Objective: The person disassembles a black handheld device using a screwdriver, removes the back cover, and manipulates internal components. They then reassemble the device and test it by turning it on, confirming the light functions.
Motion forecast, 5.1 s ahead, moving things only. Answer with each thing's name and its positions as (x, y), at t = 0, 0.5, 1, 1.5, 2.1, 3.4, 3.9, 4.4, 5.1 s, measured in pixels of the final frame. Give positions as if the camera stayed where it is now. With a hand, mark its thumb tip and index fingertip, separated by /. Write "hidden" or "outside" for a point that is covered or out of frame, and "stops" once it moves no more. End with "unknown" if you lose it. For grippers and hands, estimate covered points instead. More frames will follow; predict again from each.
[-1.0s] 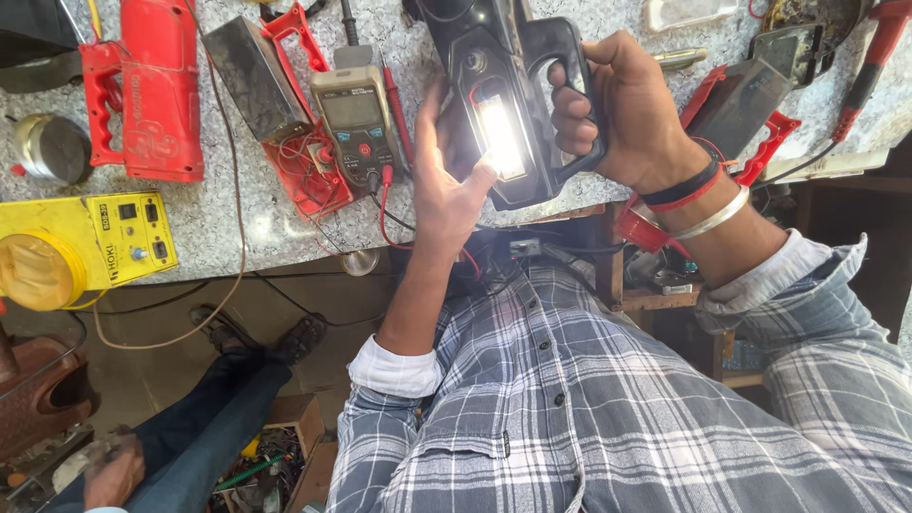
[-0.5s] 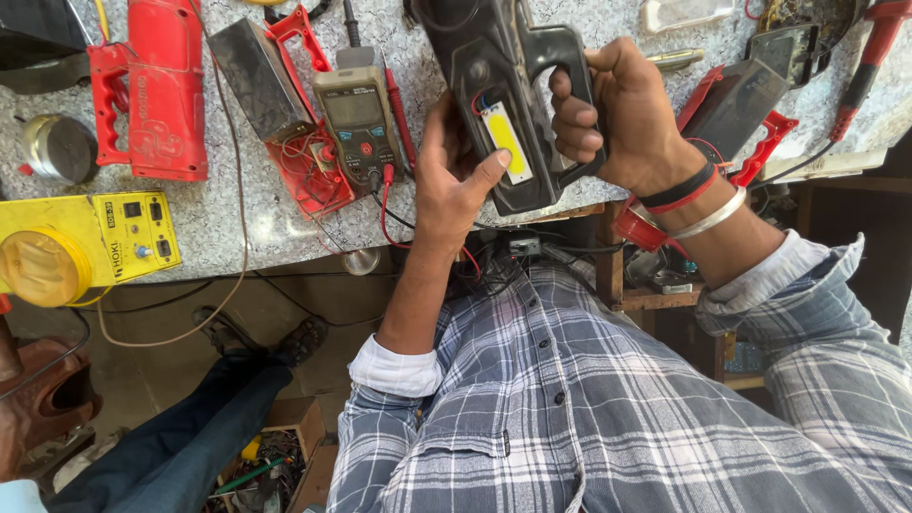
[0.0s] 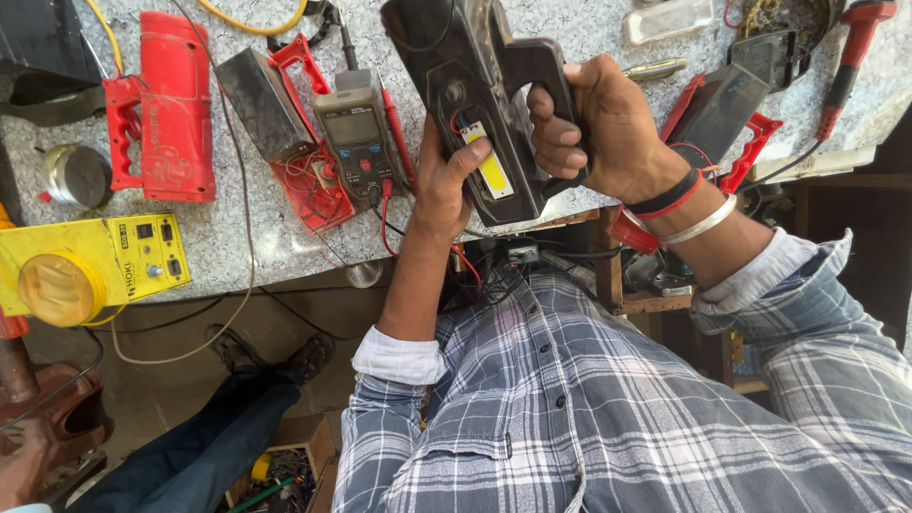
black handheld flashlight: (470, 103) (467, 104) (477, 144) (534, 271) (538, 267) (537, 160) (530, 157) (531, 156) (508, 149)
left hand: (481, 148)/(471, 98) (454, 132)/(487, 118) (459, 174)/(475, 115) (461, 283)/(532, 180) (465, 265)/(528, 157) (503, 181)/(567, 163) (499, 181)/(535, 171) (500, 179)/(536, 168) (486, 182)/(499, 145)
right hand: (573, 65)/(553, 109) (560, 95)/(510, 106) (562, 234)/(530, 241) (570, 316)/(536, 285) (566, 313)/(539, 283) (606, 174)/(571, 171) (602, 174)/(568, 172) (601, 172)/(567, 169) (593, 167)/(545, 160)

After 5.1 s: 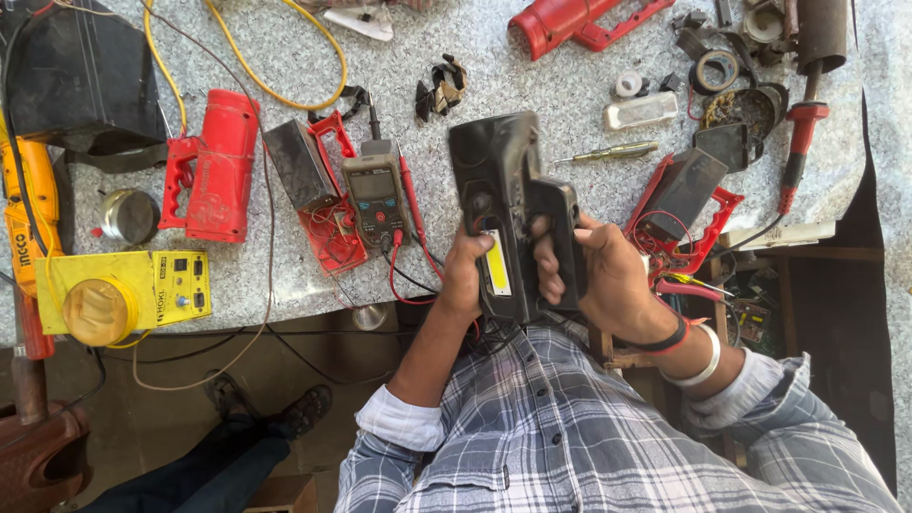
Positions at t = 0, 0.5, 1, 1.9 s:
black handheld flashlight: (507, 214) (481, 212) (472, 185) (478, 171)
clear plastic cover: (640, 110) (640, 110) (641, 119) (644, 137)
left hand: (487, 242)/(500, 210) (490, 264)/(429, 199) (490, 211)/(419, 175) (508, 222)/(408, 192)
right hand: (583, 232)/(540, 224) (586, 214)/(563, 186) (645, 118)/(631, 104) (688, 124)/(614, 119)

